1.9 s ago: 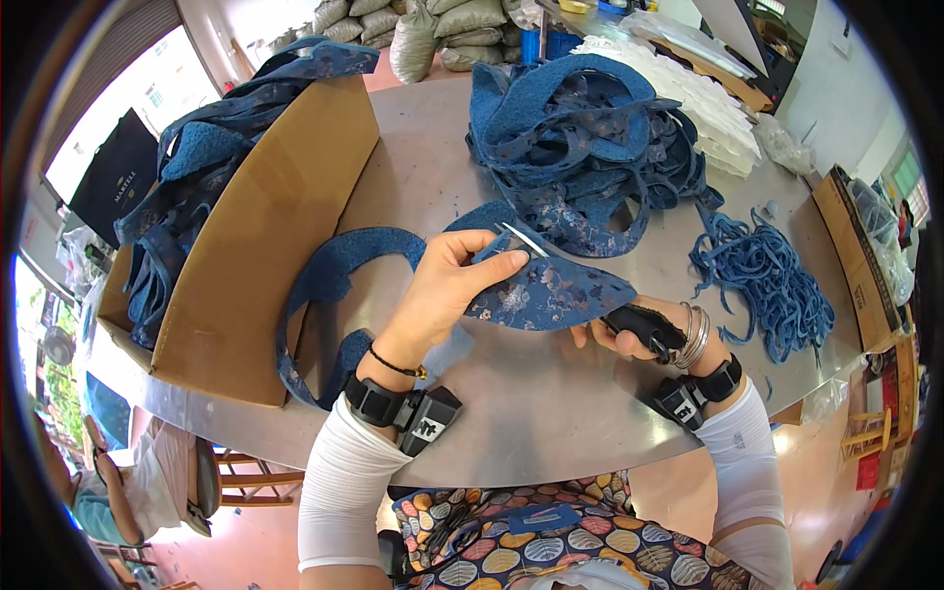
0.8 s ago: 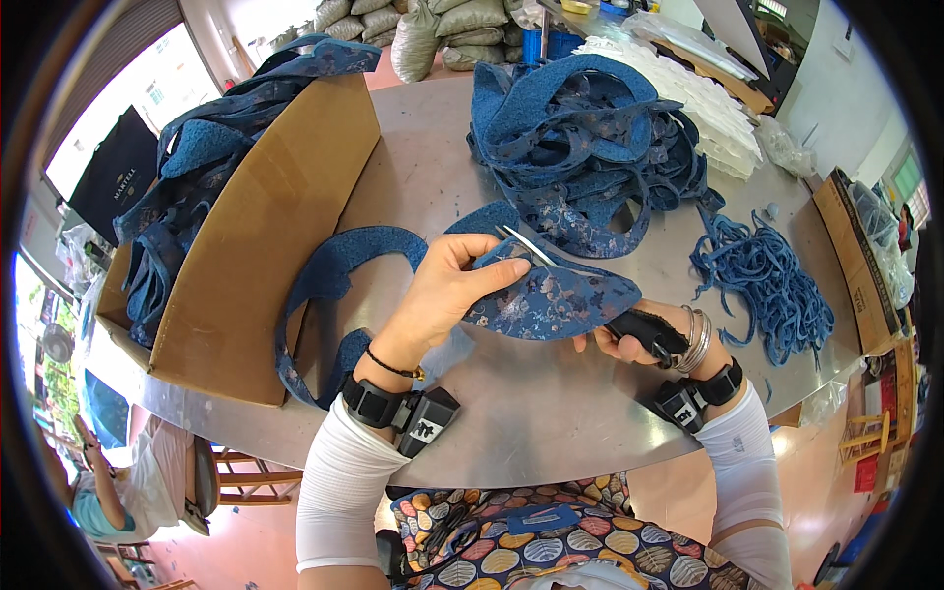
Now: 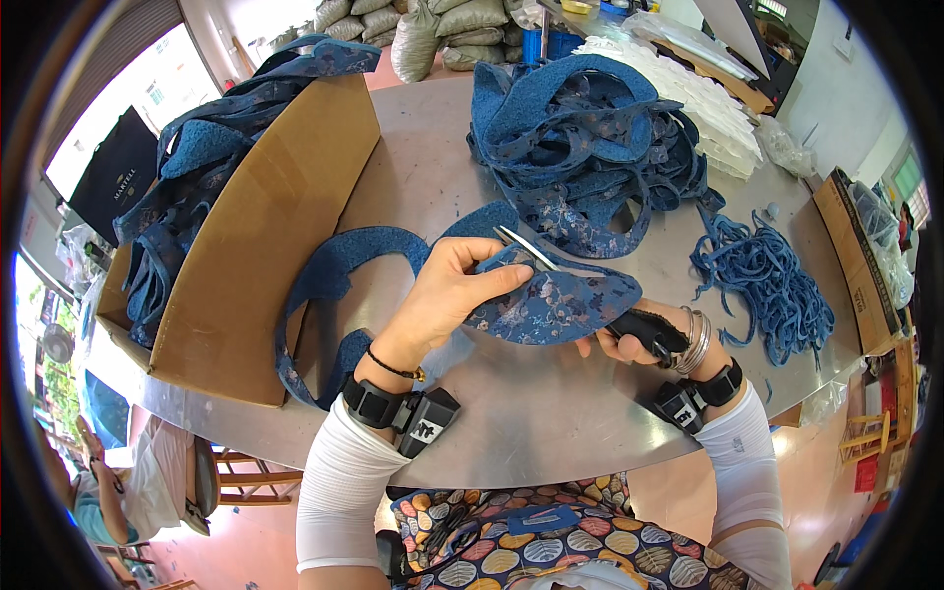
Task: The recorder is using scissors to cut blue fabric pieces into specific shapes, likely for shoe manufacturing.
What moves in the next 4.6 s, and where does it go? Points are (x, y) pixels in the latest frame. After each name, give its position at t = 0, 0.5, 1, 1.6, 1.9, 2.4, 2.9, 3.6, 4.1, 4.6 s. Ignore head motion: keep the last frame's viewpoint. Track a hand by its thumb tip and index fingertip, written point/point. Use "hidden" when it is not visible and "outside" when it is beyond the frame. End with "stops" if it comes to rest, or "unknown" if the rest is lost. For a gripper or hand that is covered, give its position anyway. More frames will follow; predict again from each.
black-handled scissors: (602, 307) (611, 307) (608, 260) (580, 289) (633, 310) (580, 299) (579, 297) (586, 293) (579, 298) (588, 296)
blue floral fabric piece: (549, 305) (547, 311) (550, 254) (504, 241) (455, 246) (494, 249) (492, 247) (487, 243) (490, 249) (484, 243)
left hand: (526, 273)/(528, 276) (519, 284)/(525, 280) (464, 212)/(475, 221) (449, 208)/(478, 196) (392, 192)/(413, 190) (522, 243)/(520, 236) (523, 242)/(521, 235) (515, 237)/(504, 234) (522, 240)/(509, 234) (520, 252)/(497, 203)
right hand: (610, 349)/(611, 351) (609, 349)/(609, 336) (601, 296)/(594, 292) (578, 341)/(586, 309) (645, 340)/(626, 333) (604, 359)/(558, 328) (602, 358)/(557, 325) (604, 345)/(580, 331) (605, 355)/(565, 332) (606, 356)/(591, 339)

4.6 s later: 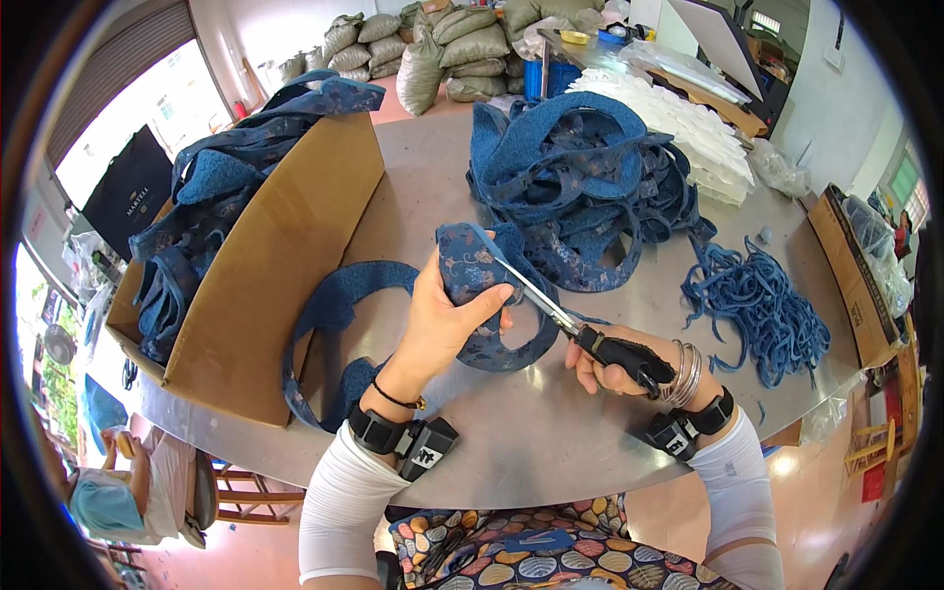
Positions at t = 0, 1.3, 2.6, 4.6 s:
blue floral fabric piece: (479, 280) (487, 282) (506, 305) (499, 311)
left hand: (512, 289)/(492, 242) (506, 283)/(492, 240) (508, 285)/(487, 230) (477, 274)/(475, 232)
right hand: (592, 384)/(581, 368) (574, 381)/(571, 372) (577, 379)/(576, 373) (569, 369)/(572, 370)

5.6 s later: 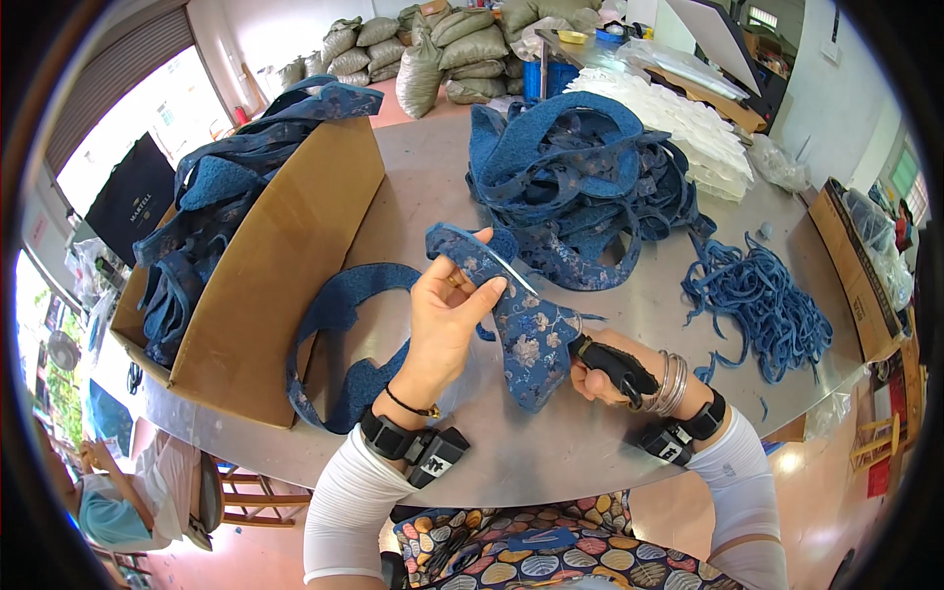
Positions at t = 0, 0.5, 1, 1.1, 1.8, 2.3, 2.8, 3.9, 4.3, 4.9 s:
black-handled scissors: (577, 339) (575, 342) (578, 348) (578, 348) (577, 341) (584, 343) (556, 326) (577, 336) (574, 332) (566, 328)
blue floral fabric piece: (519, 317) (521, 323) (530, 327) (530, 327) (527, 324) (534, 330) (519, 332) (530, 322) (537, 327) (517, 323)
left hand: (504, 283)/(490, 236) (487, 282)/(490, 243) (509, 293)/(498, 243) (508, 292)/(497, 242) (486, 278)/(485, 238) (498, 282)/(493, 248) (485, 268)/(488, 239) (498, 271)/(472, 219) (521, 287)/(495, 224) (489, 266)/(491, 234)
right hand: (574, 384)/(572, 370) (575, 389)/(570, 373) (586, 391)/(542, 351) (587, 389)/(542, 353) (578, 389)/(561, 359) (573, 379)/(555, 355) (556, 377)/(569, 354) (566, 385)/(559, 350) (591, 372)/(562, 341) (569, 379)/(572, 358)

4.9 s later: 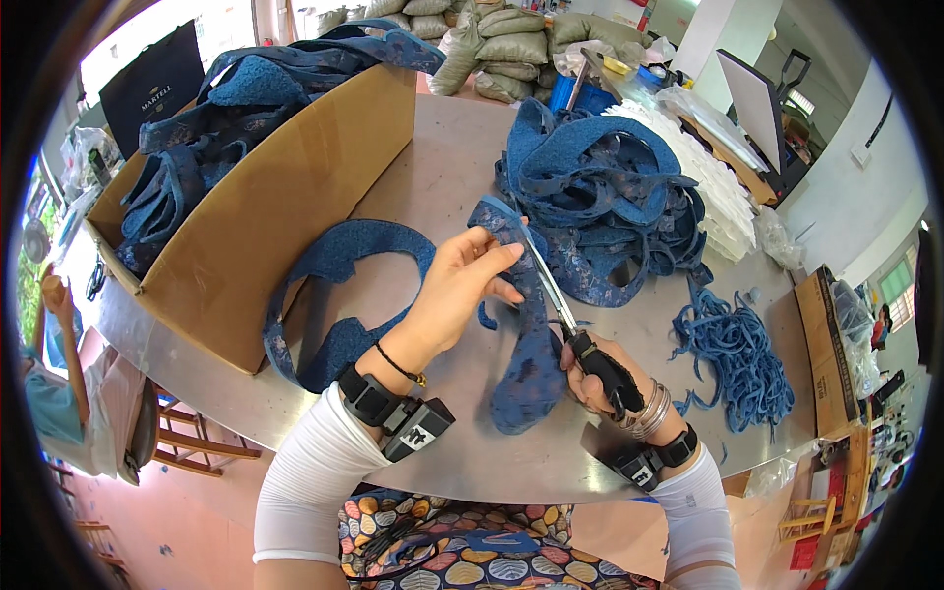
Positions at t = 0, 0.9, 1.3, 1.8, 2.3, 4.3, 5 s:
left hand: (521, 253)/(525, 223) (538, 269)/(529, 267) (527, 262)/(515, 252) (526, 265)/(512, 265) (541, 267)/(532, 260) (539, 276)/(546, 242) (536, 278)/(541, 245)
right hand: (569, 383)/(570, 364) (588, 399)/(562, 370) (588, 405)/(558, 370) (584, 394)/(564, 389) (576, 396)/(567, 377) (604, 401)/(557, 370) (586, 404)/(566, 374)

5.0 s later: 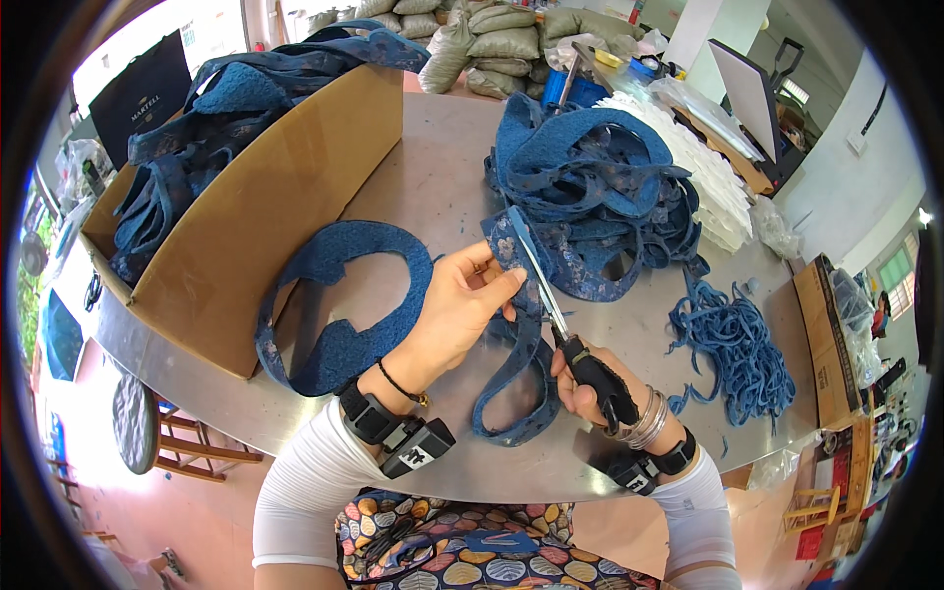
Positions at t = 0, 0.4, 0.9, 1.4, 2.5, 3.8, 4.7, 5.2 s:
blue floral fabric piece: (525, 310) (526, 309) (531, 309) (530, 303) (527, 301) (520, 284) (520, 269) (511, 278)
left hand: (525, 275)/(530, 241) (523, 263)/(533, 255) (530, 266)/(535, 247) (525, 266)/(525, 229) (524, 264)/(523, 243) (514, 258)/(512, 239) (527, 276)/(526, 255) (489, 236)/(501, 243)
right hand: (578, 402)/(559, 371) (569, 399)/(561, 375) (585, 401)/(551, 373) (572, 397)/(560, 377) (585, 380)/(552, 378) (576, 400)/(555, 378) stops

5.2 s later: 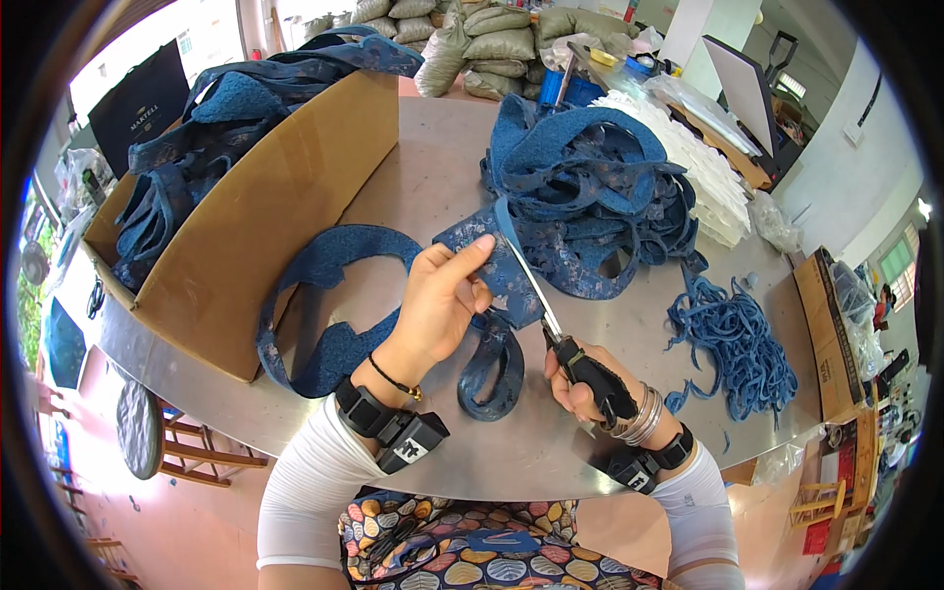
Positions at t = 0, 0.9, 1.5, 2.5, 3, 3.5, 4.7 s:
black-handled scissors: (558, 333) (561, 331) (563, 332) (570, 338) (569, 333) (579, 332) (567, 332)
blue floral fabric piece: (506, 277) (499, 258) (502, 258) (514, 263) (514, 262) (520, 277) (501, 290)
left hand: (483, 237)/(496, 243) (516, 259)/(516, 261) (521, 274)/(522, 262) (524, 269)/(504, 213) (526, 270)/(509, 218) (544, 292)/(536, 239) (531, 282)/(521, 272)
right hand: (576, 396)/(555, 376) (555, 383)/(556, 376) (569, 386)/(558, 375) (586, 390)/(552, 374) (565, 382)/(553, 374) (596, 385)/(562, 367) (580, 394)/(556, 366)

